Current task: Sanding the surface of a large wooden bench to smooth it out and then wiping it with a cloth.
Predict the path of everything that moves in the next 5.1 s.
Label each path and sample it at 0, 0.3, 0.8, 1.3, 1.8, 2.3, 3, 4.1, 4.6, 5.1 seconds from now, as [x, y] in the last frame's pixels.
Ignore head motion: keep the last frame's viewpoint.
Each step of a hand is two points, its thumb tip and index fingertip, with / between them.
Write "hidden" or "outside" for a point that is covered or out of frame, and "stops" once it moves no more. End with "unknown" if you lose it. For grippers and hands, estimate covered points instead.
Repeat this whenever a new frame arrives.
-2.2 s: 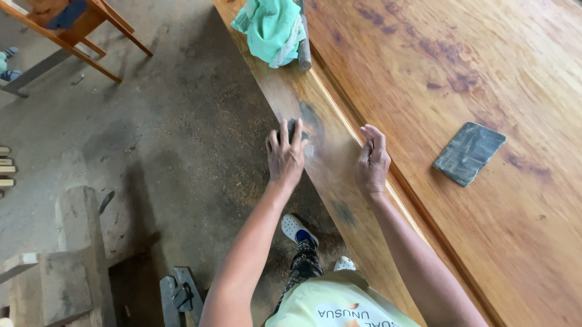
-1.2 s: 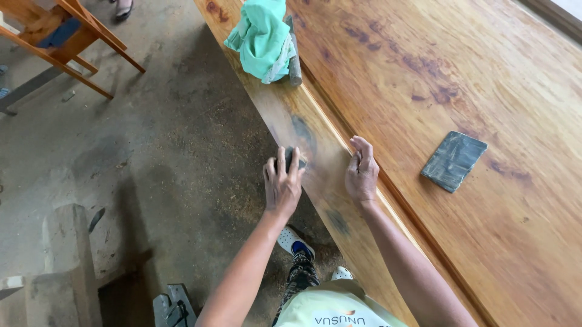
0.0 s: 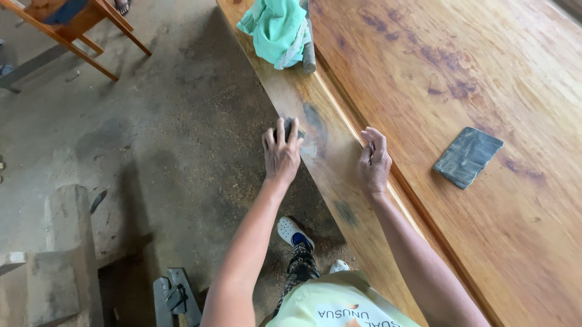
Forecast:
small wooden sanding block with dark sandpaper: [292, 130] [300, 145] [300, 132] [300, 137] [306, 150] [310, 151] [307, 149] [305, 137] [306, 137] [310, 148]
left hand: [301, 139]/[298, 121] [308, 150]/[306, 132] [310, 143]/[306, 124] [311, 148]/[308, 129] [315, 156]/[310, 137] [319, 158]/[315, 139] [318, 157]/[314, 137] [316, 148]/[312, 129] [316, 148]/[312, 129] [321, 160]/[317, 140]

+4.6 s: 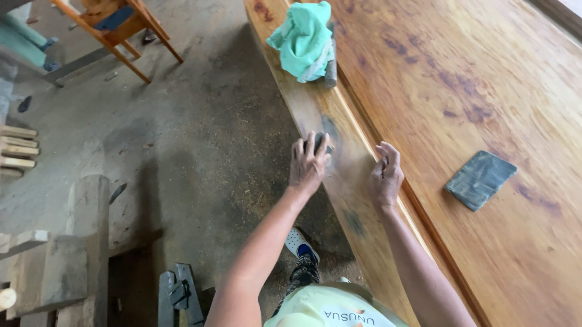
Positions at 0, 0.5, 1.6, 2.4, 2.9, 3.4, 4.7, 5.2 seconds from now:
small wooden sanding block with dark sandpaper: [320, 144] [324, 154] [318, 153] [322, 151] [316, 144] [316, 143] [318, 145] [320, 157]
left hand: [329, 155]/[327, 136] [333, 167]/[330, 147] [326, 160]/[324, 141] [330, 161]/[329, 141] [325, 156]/[324, 137] [326, 153]/[323, 134] [327, 156]/[326, 138] [327, 163]/[326, 145]

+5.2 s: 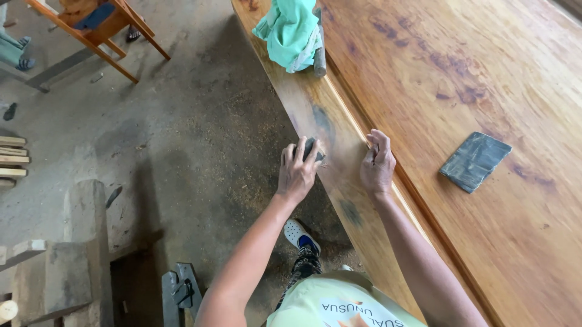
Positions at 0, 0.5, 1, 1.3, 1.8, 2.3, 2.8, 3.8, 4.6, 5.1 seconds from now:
small wooden sanding block with dark sandpaper: [313, 151] [307, 147] [302, 139] [312, 151] [309, 140] [309, 133] [313, 141] [316, 152] [254, 176] [236, 179]
left hand: [321, 156]/[319, 138] [312, 153]/[310, 135] [312, 148]/[308, 130] [317, 159]/[315, 142] [317, 149]/[316, 130] [318, 141]/[315, 123] [323, 152]/[321, 133] [323, 161]/[321, 142] [246, 167]/[247, 165] [221, 170]/[230, 172]
right hand: [376, 148]/[372, 130] [375, 147]/[371, 130] [376, 147]/[372, 130] [375, 147]/[372, 131] [374, 147]/[371, 131] [374, 147]/[371, 131] [375, 149]/[373, 133] [375, 151]/[373, 133] [306, 178]/[332, 143] [263, 185]/[257, 161]

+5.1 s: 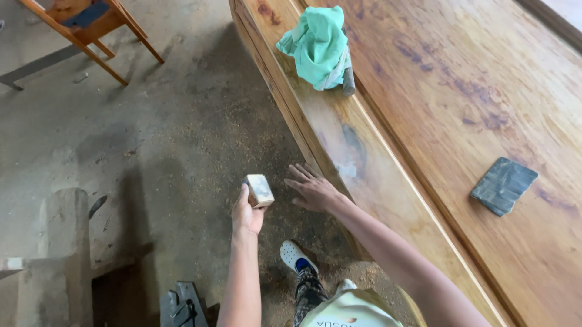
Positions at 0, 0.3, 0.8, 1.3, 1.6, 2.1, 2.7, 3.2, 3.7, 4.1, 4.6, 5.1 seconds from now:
small wooden sanding block with dark sandpaper: [259, 191] [272, 196] [300, 188] [317, 183] [336, 186] [336, 193] [335, 197] [327, 184] [329, 182] [374, 180] [352, 144] [353, 141]
left hand: [245, 181]/[251, 182] [258, 186]/[264, 190] [285, 174]/[294, 180] [299, 172]/[311, 175] [312, 171]/[328, 172] [319, 180]/[319, 164] [320, 188]/[314, 176] [319, 199]/[311, 175] [281, 195]/[288, 180] [270, 235]/[267, 244] [248, 271]/[255, 280] [254, 268]/[265, 280]
right hand: [292, 198]/[285, 173] [360, 141]/[386, 113] [363, 169]/[366, 144] [348, 197]/[340, 183] [357, 188]/[345, 175] [355, 191]/[345, 205] [350, 196]/[337, 191] [338, 178]/[327, 186] [337, 172]/[332, 175] [370, 198]/[366, 173] [354, 160]/[345, 139] [356, 158]/[347, 135]

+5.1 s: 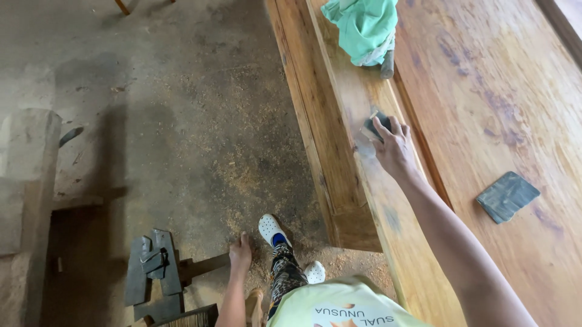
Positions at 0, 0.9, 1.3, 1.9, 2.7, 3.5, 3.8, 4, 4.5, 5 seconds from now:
small wooden sanding block with dark sandpaper: [377, 126] [382, 126] [388, 137] [382, 131] [386, 147] [383, 153] [387, 126] [388, 152] [384, 160] [380, 158]
left hand: [243, 233]/[252, 247] [242, 253]/[240, 271] [243, 252]/[243, 258] stops
right hand: [376, 144]/[374, 120] [377, 144]/[377, 121] [380, 149]/[380, 128] [376, 147]/[379, 125] [379, 160]/[380, 136] [376, 161]/[379, 141] [379, 141]/[382, 118] [381, 161]/[382, 141] [380, 170]/[377, 149] [374, 170]/[372, 150]

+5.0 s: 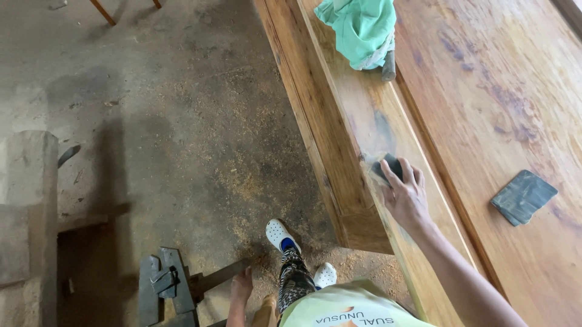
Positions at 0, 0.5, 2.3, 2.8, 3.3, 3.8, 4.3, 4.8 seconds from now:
small wooden sanding block with dark sandpaper: [387, 169] [384, 165] [381, 162] [381, 172] [380, 162] [378, 156] [383, 156] [383, 146]
left hand: [251, 266]/[251, 275] [253, 263]/[252, 272] [331, 192]/[325, 182] [305, 209]/[306, 199] [306, 223]/[310, 210] [256, 265]/[256, 267] [262, 264]/[261, 269] [256, 277]/[255, 287]
right hand: [380, 181]/[378, 160] [377, 177]/[375, 157] [375, 178]/[373, 152] [377, 186]/[376, 161] [376, 178]/[375, 153] [374, 172]/[370, 149] [378, 172]/[375, 150] [381, 164]/[375, 141]

